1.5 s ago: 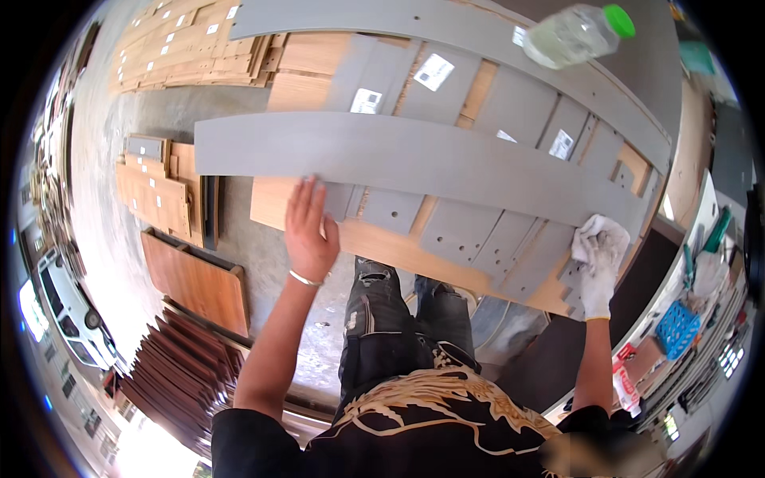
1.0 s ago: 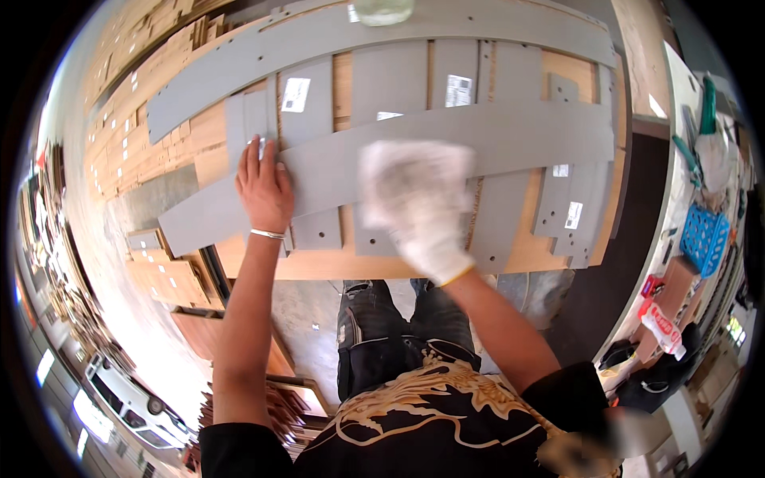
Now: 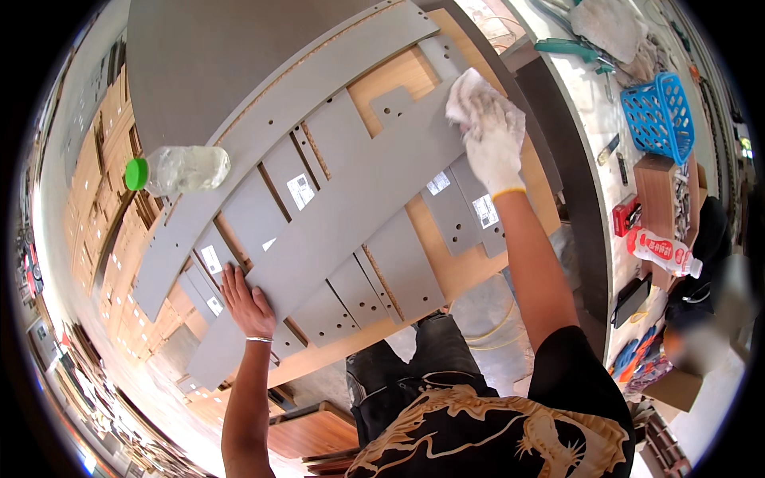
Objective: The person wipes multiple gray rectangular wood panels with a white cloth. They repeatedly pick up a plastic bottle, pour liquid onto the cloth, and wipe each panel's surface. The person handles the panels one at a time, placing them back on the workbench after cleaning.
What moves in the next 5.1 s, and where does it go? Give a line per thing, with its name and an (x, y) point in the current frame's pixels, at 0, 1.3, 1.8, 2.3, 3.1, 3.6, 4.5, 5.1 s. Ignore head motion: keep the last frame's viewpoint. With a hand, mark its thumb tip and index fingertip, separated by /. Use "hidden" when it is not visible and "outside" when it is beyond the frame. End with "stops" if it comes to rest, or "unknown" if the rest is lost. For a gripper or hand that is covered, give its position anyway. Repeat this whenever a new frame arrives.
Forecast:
white cloth: (480, 104) (447, 91) (316, 210) (373, 143) (381, 130) (396, 128) (278, 263) (309, 224)
long gray wood panel: (311, 253) (305, 253) (302, 257) (299, 261) (302, 256) (304, 253) (300, 264) (296, 270)
right hand: (469, 126)/(469, 100) (427, 102)/(427, 88) (313, 245)/(298, 213) (357, 161)/(351, 142) (356, 152)/(358, 130) (365, 141)/(367, 117) (278, 303)/(261, 276) (301, 256)/(287, 228)

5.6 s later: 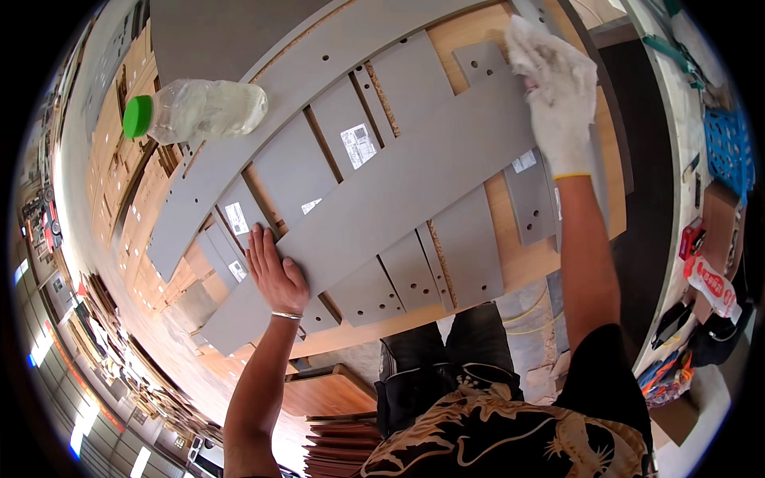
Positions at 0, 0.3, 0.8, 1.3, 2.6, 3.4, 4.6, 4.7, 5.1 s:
white cloth: (547, 60) (377, 226) (564, 87) (309, 226) (480, 273) (402, 199) (310, 168) stops
long gray wood panel: (335, 239) (332, 237) (335, 235) (332, 220) (317, 252) (330, 247) (303, 303) (307, 288) (256, 336)
left hand: (285, 256)/(263, 228) (286, 259)/(264, 230) (283, 257)/(264, 228) (286, 257)/(265, 230) (364, 232)/(340, 195) (368, 299)/(344, 266) (277, 278)/(260, 263) (284, 265)/(266, 254) (261, 288)/(242, 273)
right hand: (543, 83)/(547, 49) (367, 272)/(358, 233) (551, 117)/(557, 82) (297, 264)/(281, 241) (513, 270)/(491, 246) (416, 213)/(409, 174) (219, 334)/(210, 333) (216, 331)/(210, 329) (215, 333)/(218, 330)

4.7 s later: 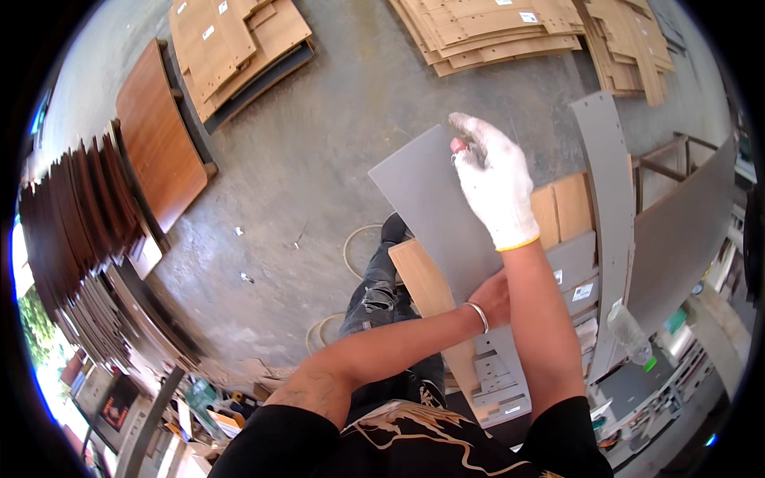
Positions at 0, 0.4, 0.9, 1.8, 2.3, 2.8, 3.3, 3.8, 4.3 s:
left hand: (519, 285)/(531, 264) (531, 295)/(543, 265) (534, 295)/(543, 265) (535, 295)/(540, 267) (535, 297)/(544, 266) (532, 296)/(538, 266) stops
right hand: (462, 146)/(459, 121) (451, 132)/(443, 128) (455, 127)/(450, 123) (453, 129)/(451, 122) (468, 126)/(453, 121) (459, 129)/(454, 127) (450, 128)/(449, 126) (456, 126)/(450, 122) (447, 134)/(446, 130)

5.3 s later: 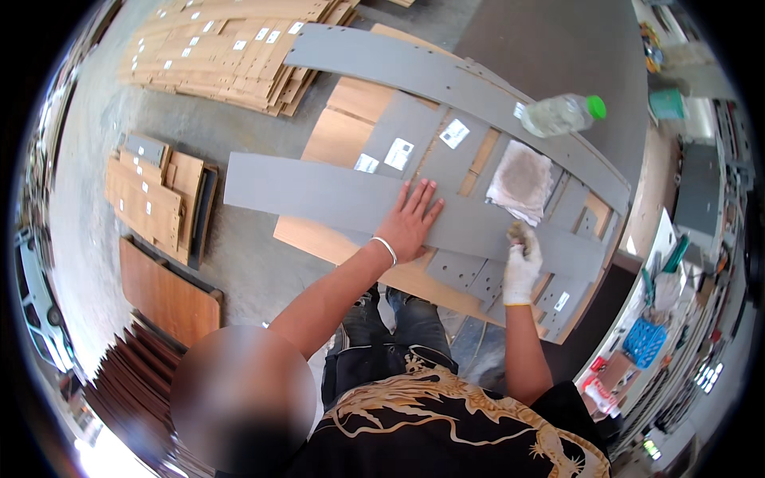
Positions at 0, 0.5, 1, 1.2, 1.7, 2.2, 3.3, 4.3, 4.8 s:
long gray wood panel: (400, 210) (479, 259) (485, 365) (409, 412) (136, 386) (79, 300) (100, 239) (128, 223) (139, 223)
left hand: (425, 249)/(438, 198) (435, 262)/(463, 211) (389, 360)/(382, 321) (357, 374)/(309, 349) (225, 364)/(150, 349) (91, 339)/(74, 301) (151, 226)/(158, 222) (186, 251)/(187, 255) (194, 253)/(200, 259)
right hand: (516, 245)/(519, 223) (459, 307)/(451, 296) (432, 320)/(442, 297) (394, 342)/(393, 309) (206, 324)/(173, 314) (136, 258)/(141, 256) (187, 227)/(196, 224) (198, 249)/(206, 248) (261, 305)/(263, 303)

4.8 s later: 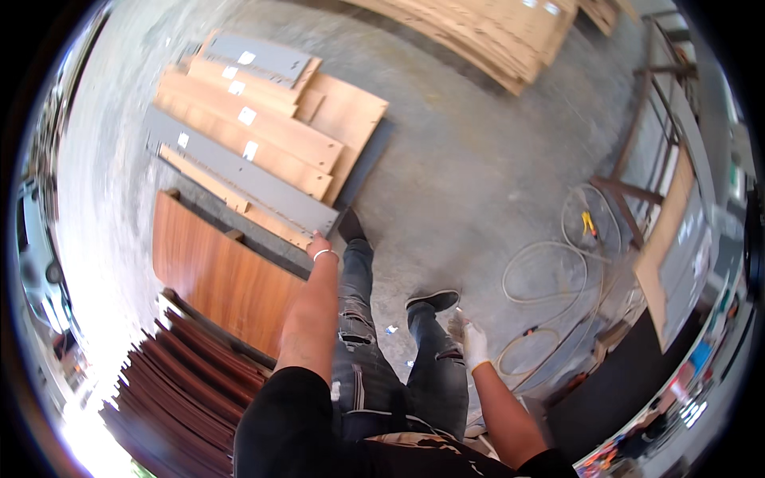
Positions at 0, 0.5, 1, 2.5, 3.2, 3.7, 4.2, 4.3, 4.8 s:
white cloth: (701, 248) (701, 248) (701, 248) (687, 295) (697, 304) (691, 329) (691, 351) (687, 356) (678, 392)
long gray wood panel: (233, 168) (215, 173) (215, 173) (215, 173) hidden hidden hidden hidden hidden
long gray wood panel with holes and groove: (703, 179) (703, 179) (703, 179) (703, 179) (702, 199) (697, 238) (683, 283) (681, 284) (668, 273)
clear plastic bottle with green cap: (731, 225) (731, 225) (731, 225) (731, 225) (724, 215) (715, 243) (694, 289) (690, 289) (677, 261)
left hand: (312, 226)/(316, 235) (490, 298)/(490, 290) (514, 282)/(509, 278) (673, 265)/(670, 253) (687, 208)/(698, 188) (678, 236)/(692, 214) (660, 272)/(679, 253) (656, 274)/(677, 256) (644, 262)/(668, 240)
right hand: (466, 319)/(457, 314) (506, 382)/(497, 375) (527, 387)/(518, 378) (667, 325)/(673, 314) (670, 301)/(671, 298) (667, 324)/(662, 318) (667, 347)/(666, 338) (661, 355)/(662, 346) (651, 393)/(656, 380)

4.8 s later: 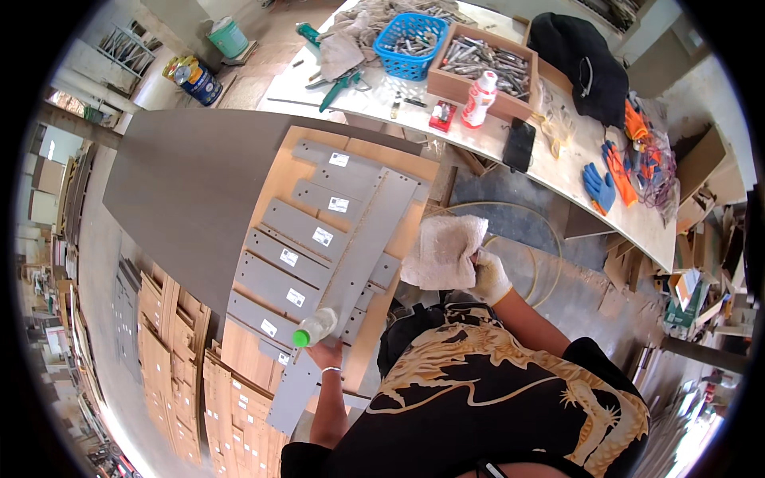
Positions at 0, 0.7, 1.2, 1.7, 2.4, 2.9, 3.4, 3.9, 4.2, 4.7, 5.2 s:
white cloth: (443, 252) (444, 244) (452, 257) (451, 273) (425, 272) (435, 287) (425, 296) (427, 294) (439, 279) (426, 287) (419, 275)
left hand: (341, 342)/(310, 328) (405, 247)/(415, 235) (443, 292)/(444, 253) (441, 269)/(440, 262) (422, 268)/(423, 252) (409, 263)/(422, 256) (404, 269)/(413, 264) (405, 264)/(409, 270) (403, 276)/(394, 260) (402, 326)/(399, 302) (347, 327)/(315, 311)
right hand: (474, 256)/(456, 244) (472, 290)/(457, 268) (471, 265)/(458, 249) (472, 273)/(456, 262) (456, 284)/(451, 257) (493, 278)/(453, 259) (439, 312)/(434, 277) (436, 302)/(435, 273) (452, 283)/(439, 269) (453, 282)/(433, 269) (444, 284)/(432, 257)

